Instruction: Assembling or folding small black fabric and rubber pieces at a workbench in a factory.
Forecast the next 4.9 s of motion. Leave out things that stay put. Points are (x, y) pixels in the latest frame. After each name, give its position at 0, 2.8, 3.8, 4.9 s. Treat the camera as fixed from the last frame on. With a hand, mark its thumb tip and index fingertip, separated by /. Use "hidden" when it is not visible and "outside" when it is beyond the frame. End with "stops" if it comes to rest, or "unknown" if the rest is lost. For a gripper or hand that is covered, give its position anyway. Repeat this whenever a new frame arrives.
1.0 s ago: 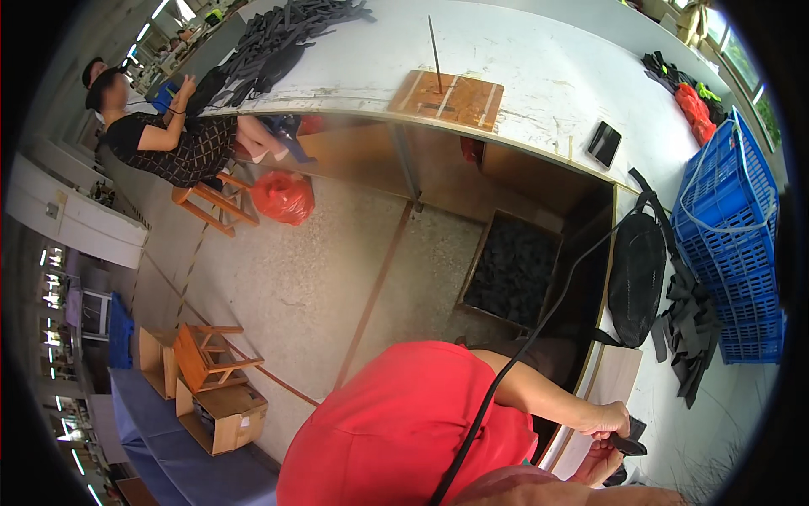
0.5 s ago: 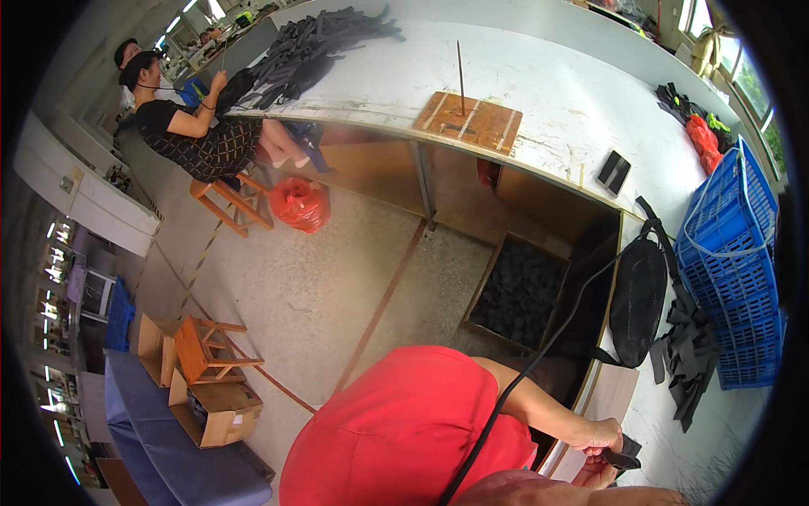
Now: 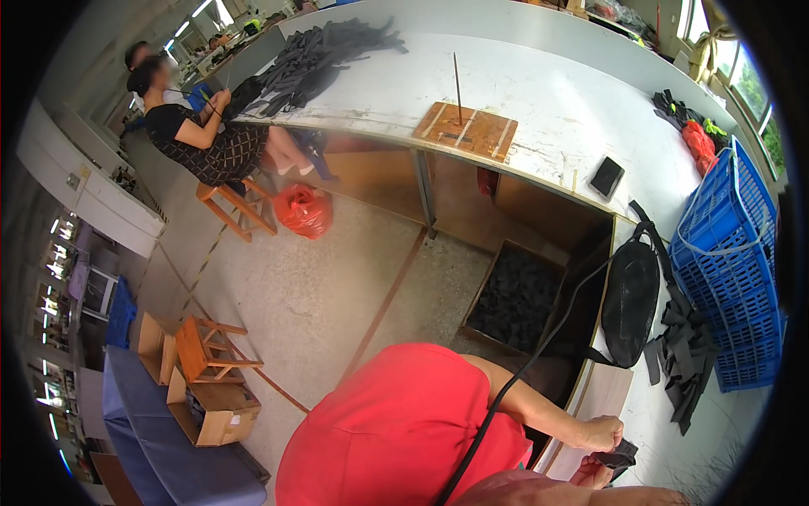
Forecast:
left hand: (605, 451)/(608, 447) (638, 419)/(643, 420) (614, 459)/(626, 453) (606, 470)/(606, 468)

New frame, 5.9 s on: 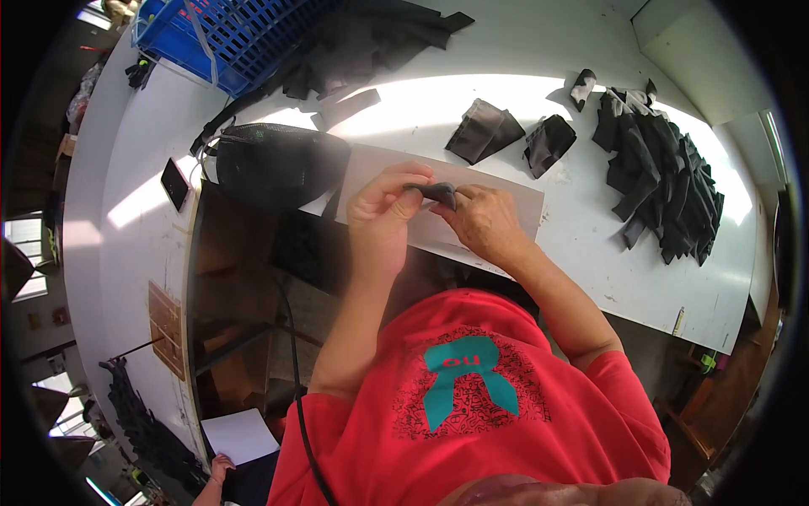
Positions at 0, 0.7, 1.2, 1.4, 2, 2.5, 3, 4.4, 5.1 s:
small black fabric sleeve: (435, 192) (443, 193) (427, 187) (449, 196) (433, 209) stops
left hand: (407, 195)/(412, 180) (441, 186)/(445, 180) (458, 188)/(459, 176) (444, 193)/(438, 183) (374, 281)/(374, 281) (370, 288)/(370, 286) (370, 288)/(368, 287) (368, 288)/(367, 288) (426, 296)/(446, 295)
right hand: (436, 209)/(458, 206) (442, 210)/(464, 207) (455, 191)/(458, 188) (466, 189)/(463, 183) (441, 213)/(451, 215) (443, 212)/(455, 213) (443, 211)/(458, 211) (449, 209)/(463, 209) (338, 418)/(359, 402)

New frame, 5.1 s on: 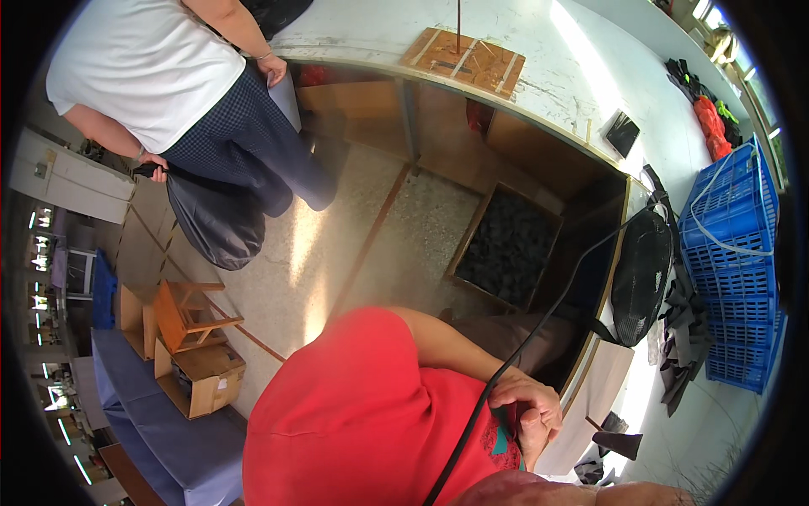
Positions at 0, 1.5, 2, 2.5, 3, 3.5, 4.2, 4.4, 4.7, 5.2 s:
left hand: (551, 426)/(543, 435) (539, 421)/(531, 425) (543, 417)/(535, 420) (547, 410)/(540, 413) (547, 407)/(538, 409) (544, 408)/(535, 409) (541, 410)/(532, 410) (538, 409)/(529, 409) (535, 418)/(525, 418) (573, 400)/(575, 399)
right hand: (535, 420)/(501, 401) (498, 391)/(479, 379) (497, 386)/(480, 379) (493, 378)/(475, 376) (490, 374)/(475, 373) (496, 374)/(478, 376) (495, 375)/(483, 377) (495, 373)/(485, 375) (496, 381)/(485, 381) (543, 438)/(541, 435)

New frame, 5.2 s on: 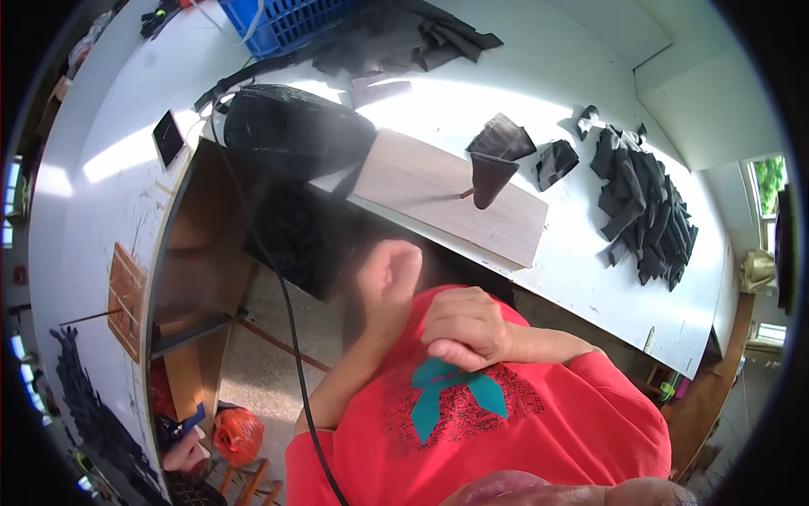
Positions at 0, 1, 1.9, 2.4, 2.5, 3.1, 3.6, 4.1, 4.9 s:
small black fabric sleeve: (504, 135) (501, 132) (481, 223) (474, 236) (481, 246) (480, 309) (503, 267) (484, 179) (487, 181)
left hand: (417, 253)/(418, 248) (483, 160)/(497, 144) (458, 247)/(455, 243) (466, 256)/(463, 236) (467, 260)/(469, 238) (484, 300)/(497, 276) (499, 248)/(495, 243) (468, 168)/(480, 168) (492, 173)/(495, 157)
right hand: (431, 346)/(433, 339) (645, 195)/(626, 190) (471, 260)/(481, 249) (482, 257)/(484, 258) (488, 256)/(485, 262) (498, 277)/(488, 285) (520, 254)/(529, 257) (502, 170)/(490, 189) (496, 173)/(489, 186)

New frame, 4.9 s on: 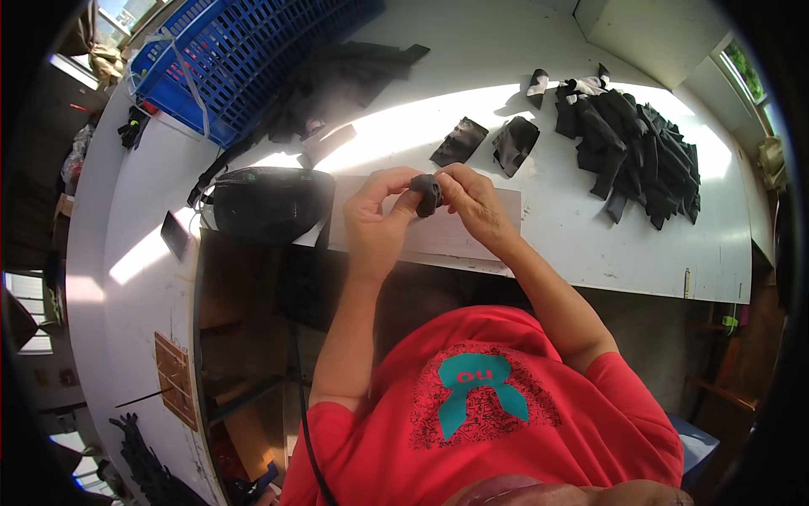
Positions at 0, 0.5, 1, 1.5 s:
small black fabric sleeve: (426, 194) (416, 190) (444, 190) (415, 194)
left hand: (415, 187)/(415, 170) (439, 196)/(437, 182) (436, 189)/(433, 174) (385, 187)/(395, 179)
right hand: (431, 183)/(437, 196) (426, 209)/(438, 205) (426, 212)/(435, 211) (416, 214)/(436, 211)

